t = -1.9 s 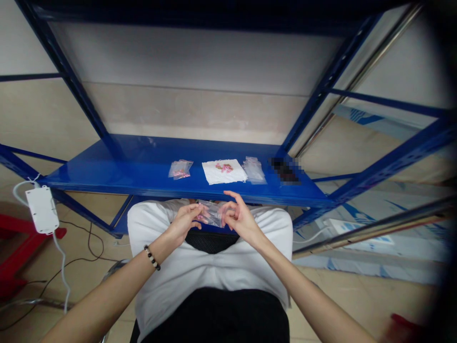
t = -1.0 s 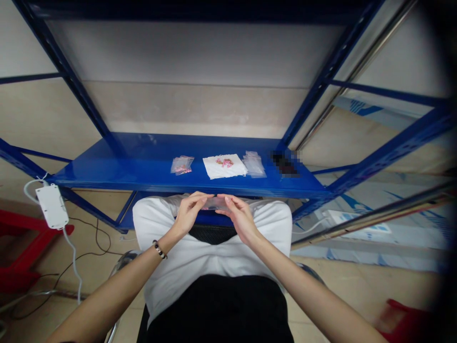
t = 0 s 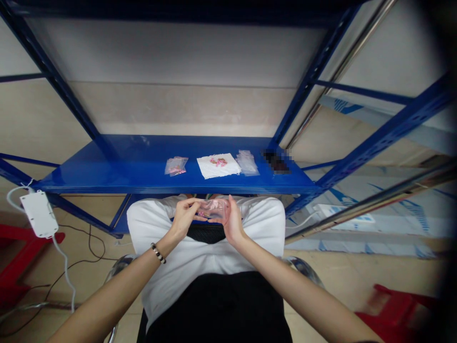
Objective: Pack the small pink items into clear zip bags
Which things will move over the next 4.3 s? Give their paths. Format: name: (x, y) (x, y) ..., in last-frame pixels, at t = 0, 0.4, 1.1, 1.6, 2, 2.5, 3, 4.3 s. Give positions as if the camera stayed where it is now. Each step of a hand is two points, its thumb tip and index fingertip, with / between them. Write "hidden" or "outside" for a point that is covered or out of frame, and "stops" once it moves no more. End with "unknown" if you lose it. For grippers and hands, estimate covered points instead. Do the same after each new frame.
clear zip bag: (214, 208) (205, 208) (215, 204) (216, 205) (215, 203) (216, 200) (216, 205) (210, 219)
handful of small pink items: (205, 212) (200, 211) (209, 210) (213, 210) (213, 208) (215, 204) (217, 209) (209, 226)
left hand: (203, 201)/(207, 203) (199, 200)/(203, 201) (207, 203)/(206, 205) (208, 204)/(205, 204) (207, 204)/(202, 197) (208, 200)/(208, 203) (209, 204)/(207, 206) (208, 213)/(216, 206)
right hand: (228, 195)/(213, 200) (208, 206)/(206, 206) (216, 200)/(214, 199) (217, 198)/(215, 199) (218, 198)/(216, 197) (225, 194)/(219, 195) (230, 196)/(217, 196) (217, 211)/(211, 211)

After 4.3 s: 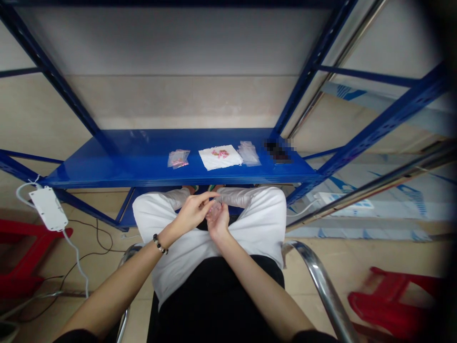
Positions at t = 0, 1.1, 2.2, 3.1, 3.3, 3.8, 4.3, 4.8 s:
left hand: (213, 202)/(220, 195) (212, 205)/(221, 186) (213, 207)/(215, 180) (216, 210)/(225, 192) (217, 213)/(224, 188) (216, 210)/(224, 196) (218, 214)/(229, 197) (216, 211)/(225, 199)
right hand: (221, 201)/(215, 201) (224, 203)/(220, 207) (225, 203)/(220, 208) (222, 206)/(218, 210) stops

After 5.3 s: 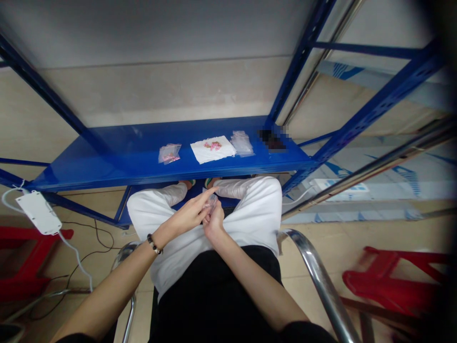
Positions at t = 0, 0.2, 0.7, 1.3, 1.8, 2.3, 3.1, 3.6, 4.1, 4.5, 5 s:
clear zip bag: (211, 203) (212, 203) (209, 204) (200, 190) (200, 191) (199, 190) (196, 188) (193, 187) (202, 189) (208, 189) (245, 140)
left hand: (208, 208)/(220, 188) (208, 209)/(218, 187) (207, 207)/(217, 187) (197, 185)/(196, 184) (200, 185)/(193, 193) (199, 183)/(192, 190) (196, 182)/(189, 189) (195, 182)/(195, 176) (206, 188)/(190, 169) (202, 184)/(191, 170) (210, 192)/(206, 178)
right hand: (215, 199)/(210, 203) (216, 198)/(211, 202) (216, 197)/(212, 203) (224, 185)/(226, 199) (214, 129)/(216, 142) (202, 142)/(205, 146) (222, 151)/(214, 150) (212, 160)/(207, 159) (211, 185)/(210, 185) (217, 178)/(216, 183) (252, 135)/(245, 136)

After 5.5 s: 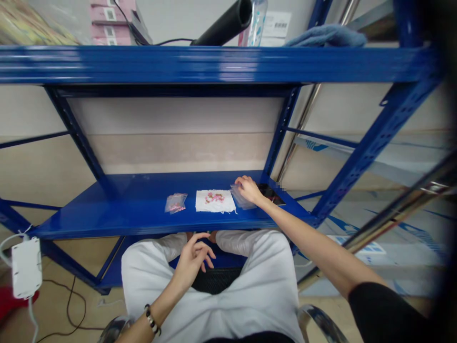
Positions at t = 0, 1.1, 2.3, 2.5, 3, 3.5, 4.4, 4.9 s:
clear zip bag: hidden (169, 204) (211, 241) (212, 244) (210, 249) (208, 249) stops
left hand: (210, 245)/(209, 235) (205, 249)/(203, 252) (195, 232)/(200, 240) (207, 241)/(203, 238) (205, 245)/(202, 224) (203, 244)/(204, 240) (208, 245)/(210, 250) (208, 246)/(207, 246)
right hand: (241, 186)/(235, 184) (170, 204)/(169, 201) (204, 253)/(212, 219) (206, 257)/(208, 228) (211, 245)/(210, 249) (211, 245)/(212, 245) (209, 250)/(206, 252) (210, 249)/(205, 248)

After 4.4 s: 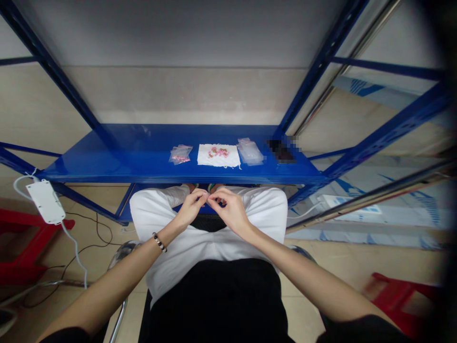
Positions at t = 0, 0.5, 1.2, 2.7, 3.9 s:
clear zip bag: (207, 199) (208, 197) (209, 201) (211, 197) (215, 185)
left hand: (210, 195)/(212, 199) (210, 196)/(209, 196) (210, 198)/(211, 201) (211, 202)/(213, 202) (203, 186)/(206, 191)
right hand: (211, 199)/(208, 200) (211, 197)/(207, 196) (214, 199)/(210, 201) (220, 199)/(211, 187) (227, 191)/(222, 169)

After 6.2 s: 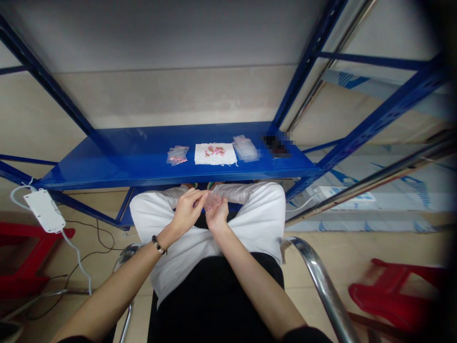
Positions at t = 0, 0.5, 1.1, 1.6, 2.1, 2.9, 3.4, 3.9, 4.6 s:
left hand: (208, 196)/(214, 193) (210, 199)/(214, 193) (210, 197)/(213, 195) (214, 201)/(210, 201) (210, 200)/(208, 204) (205, 199)/(211, 191) (207, 196)/(209, 198) (210, 200)/(209, 202) (210, 202)/(210, 210)
right hand: (222, 193)/(212, 192) (220, 195)/(212, 191) (219, 197)/(213, 193) (221, 196)/(217, 199) stops

